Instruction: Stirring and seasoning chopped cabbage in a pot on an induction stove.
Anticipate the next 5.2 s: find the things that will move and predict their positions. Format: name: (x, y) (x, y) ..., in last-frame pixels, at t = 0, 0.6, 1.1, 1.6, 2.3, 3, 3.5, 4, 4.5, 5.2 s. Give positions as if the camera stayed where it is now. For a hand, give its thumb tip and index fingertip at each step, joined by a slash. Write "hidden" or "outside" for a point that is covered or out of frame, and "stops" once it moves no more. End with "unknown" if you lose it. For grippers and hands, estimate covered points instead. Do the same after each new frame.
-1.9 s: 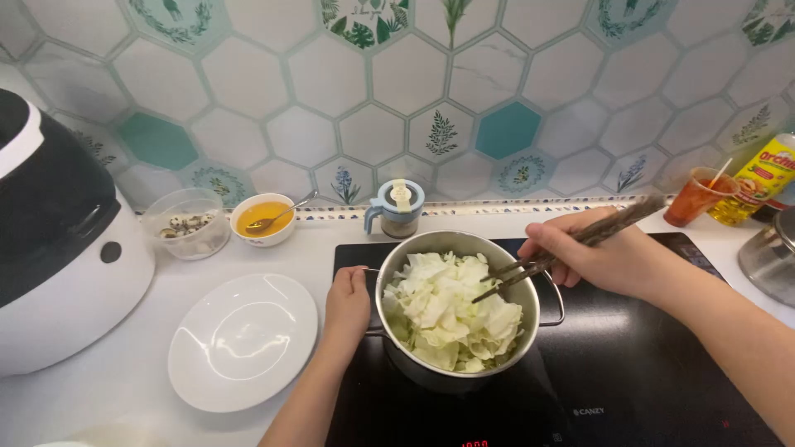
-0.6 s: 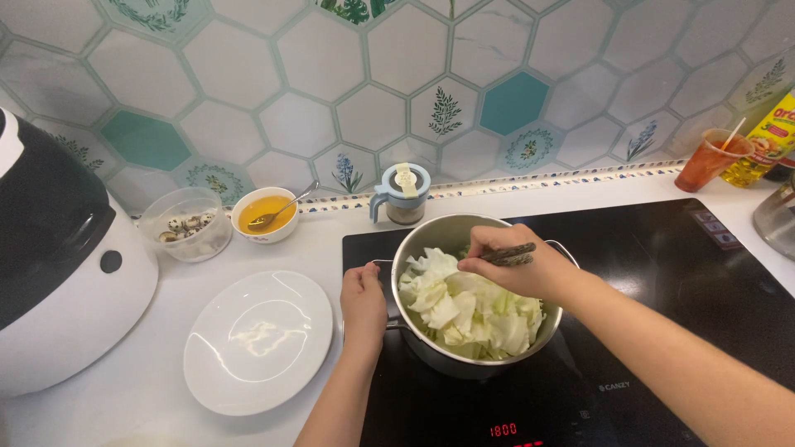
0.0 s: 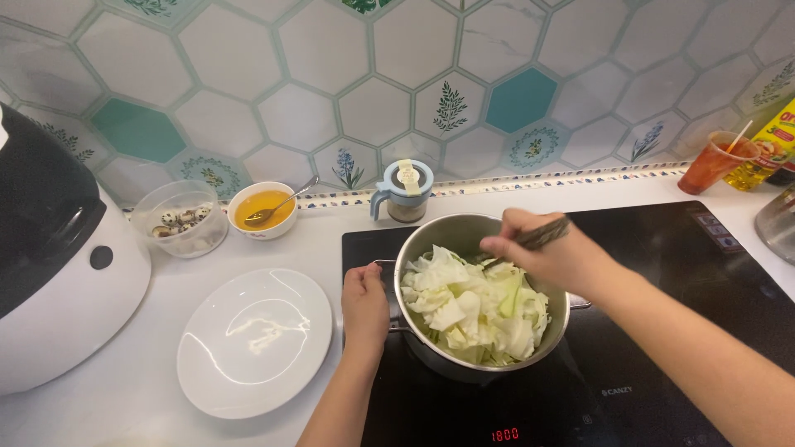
pair of dark wooden chopsticks: (522, 243) (524, 237) (514, 233) (527, 251) (554, 269) (511, 268) (589, 215) (516, 254) (481, 285) (502, 249)
right hand: (486, 248)/(509, 250) (495, 225)/(517, 240) (488, 229)/(497, 241) (504, 235)/(515, 252) (529, 270)/(549, 269) (488, 273)/(504, 268) (557, 212)/(565, 215) (500, 244)/(507, 250) (458, 296)/(463, 289) (479, 249)/(485, 252)

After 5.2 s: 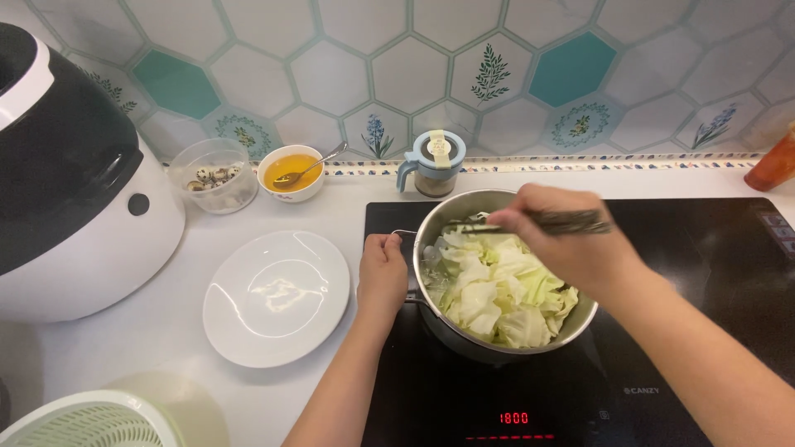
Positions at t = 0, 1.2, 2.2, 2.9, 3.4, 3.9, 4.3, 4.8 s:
pair of dark wooden chopsticks: (524, 223) (545, 209) (514, 228) (529, 236) (529, 214) (563, 211) (613, 186) (601, 198)
right hand: (499, 222)/(505, 225) (514, 207)/(519, 218) (489, 208)/(509, 225) (489, 225)/(509, 231) (495, 200)/(514, 215) (538, 192)/(538, 204) (583, 148)/(578, 189) (574, 168)/(577, 200)

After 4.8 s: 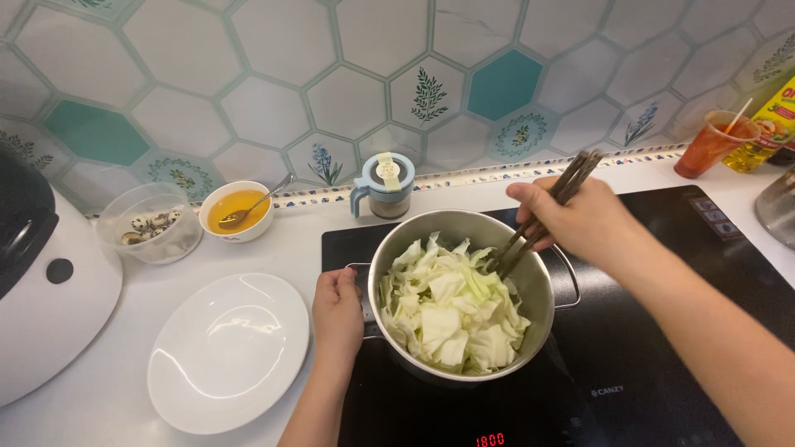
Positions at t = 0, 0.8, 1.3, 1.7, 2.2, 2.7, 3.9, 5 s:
pair of dark wooden chopsticks: (543, 216) (535, 258) (512, 287) (556, 263) (514, 299) (491, 304) (488, 286) (498, 289)
right hand: (513, 190)/(522, 220) (513, 266)/(527, 264) (492, 282)/(504, 283) (531, 260)/(546, 265) (493, 297)/(509, 302) (465, 308)/(469, 308) (458, 281)/(458, 289) (456, 300)/(462, 297)

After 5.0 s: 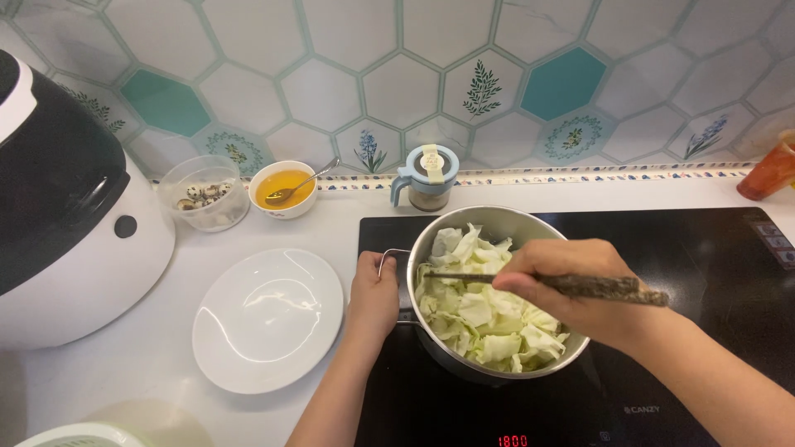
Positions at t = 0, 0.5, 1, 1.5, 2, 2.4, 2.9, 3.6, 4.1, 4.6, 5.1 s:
pair of dark wooden chopsticks: (544, 284) (507, 307) (505, 284) (496, 300) (515, 263) (571, 211) (601, 201) (616, 200) (578, 224) (548, 239) (555, 252)
right hand: (499, 291)/(504, 288) (473, 319)/(488, 314) (476, 276)/(498, 278) (459, 301)/(477, 300) (488, 249)/(508, 261) (534, 195)/(539, 209) (564, 177)/(562, 203) (578, 177)/(581, 197) (542, 207)/(541, 230) (514, 221)/(518, 244) (521, 234)/(547, 268)

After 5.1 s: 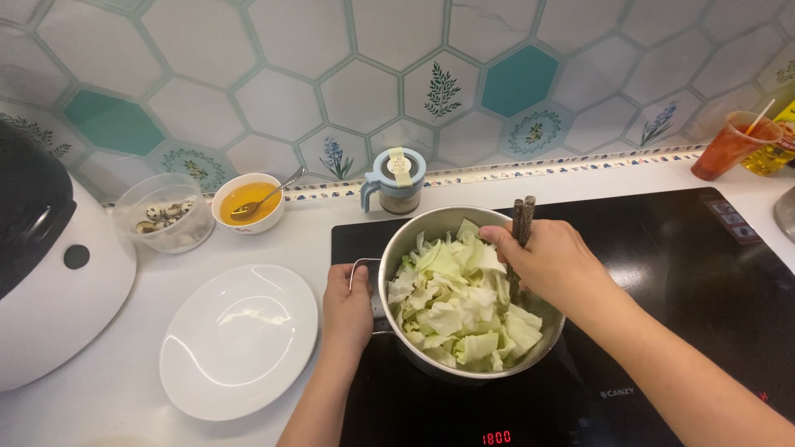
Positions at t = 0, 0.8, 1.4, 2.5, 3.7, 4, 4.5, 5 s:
pair of dark wooden chopsticks: (519, 248) (549, 263) (542, 252) (547, 272) (495, 301) (531, 273) (497, 284) (469, 311)
right hand: (484, 234)/(513, 265) (530, 277)/(538, 276) (504, 242)/(527, 251) (520, 265)/(517, 272) (469, 309)/(477, 307) (494, 276)/(505, 277) (470, 290)/(480, 290) (435, 319)/(457, 314)

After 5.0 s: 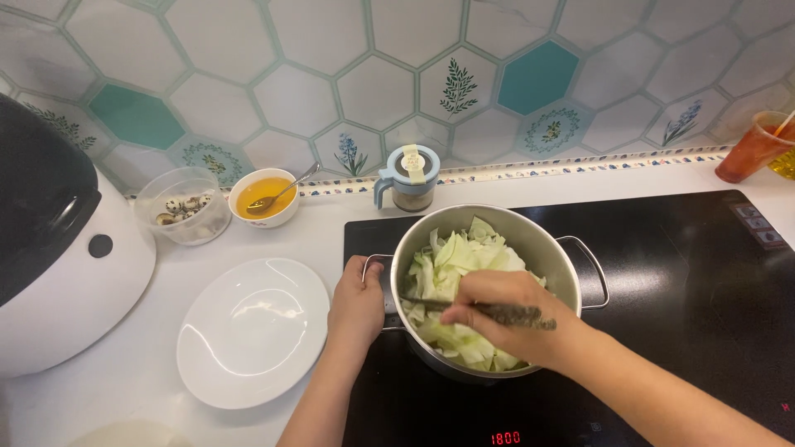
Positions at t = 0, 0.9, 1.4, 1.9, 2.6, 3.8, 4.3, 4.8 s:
pair of dark wooden chopsticks: (482, 312) (498, 284) (487, 287) (496, 265) (511, 260) (546, 244) (535, 250) (519, 242)
right hand: (447, 318)/(469, 315) (463, 289)/(476, 287) (451, 290)/(474, 286) (471, 264)/(482, 264) (479, 269)/(494, 266) (513, 235)/(531, 247) (502, 243)/(525, 250) (487, 227)/(515, 242)

